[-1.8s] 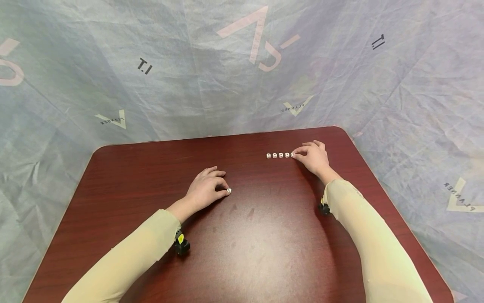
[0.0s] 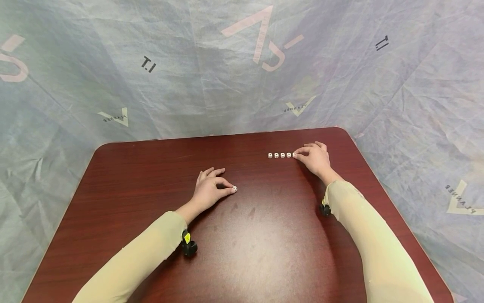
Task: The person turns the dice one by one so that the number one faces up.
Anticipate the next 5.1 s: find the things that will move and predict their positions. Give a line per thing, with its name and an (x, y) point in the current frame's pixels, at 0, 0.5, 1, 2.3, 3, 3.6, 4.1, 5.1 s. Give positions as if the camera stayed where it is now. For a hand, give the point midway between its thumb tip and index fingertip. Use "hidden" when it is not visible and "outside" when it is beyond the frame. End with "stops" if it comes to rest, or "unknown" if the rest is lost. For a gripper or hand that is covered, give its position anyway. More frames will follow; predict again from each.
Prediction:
small white die: (234, 189) (234, 187) (232, 187) (232, 188) (232, 188) (232, 187) (233, 187) (232, 178)
left hand: (234, 191) (233, 190) (231, 189) (232, 188) (231, 189) (232, 190) (233, 190) (231, 180)

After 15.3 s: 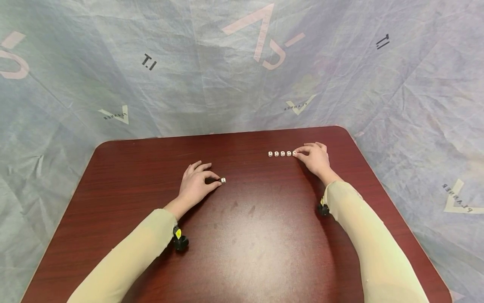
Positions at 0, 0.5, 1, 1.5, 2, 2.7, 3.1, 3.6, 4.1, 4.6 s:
small white die: (223, 179) (223, 179) (223, 180) (223, 180) (223, 177) (227, 165) (230, 180) (228, 183) stops
left hand: (220, 182) (220, 180) (223, 181) (223, 182) (223, 179) (227, 167) (229, 182) (228, 184) (226, 184) (221, 184)

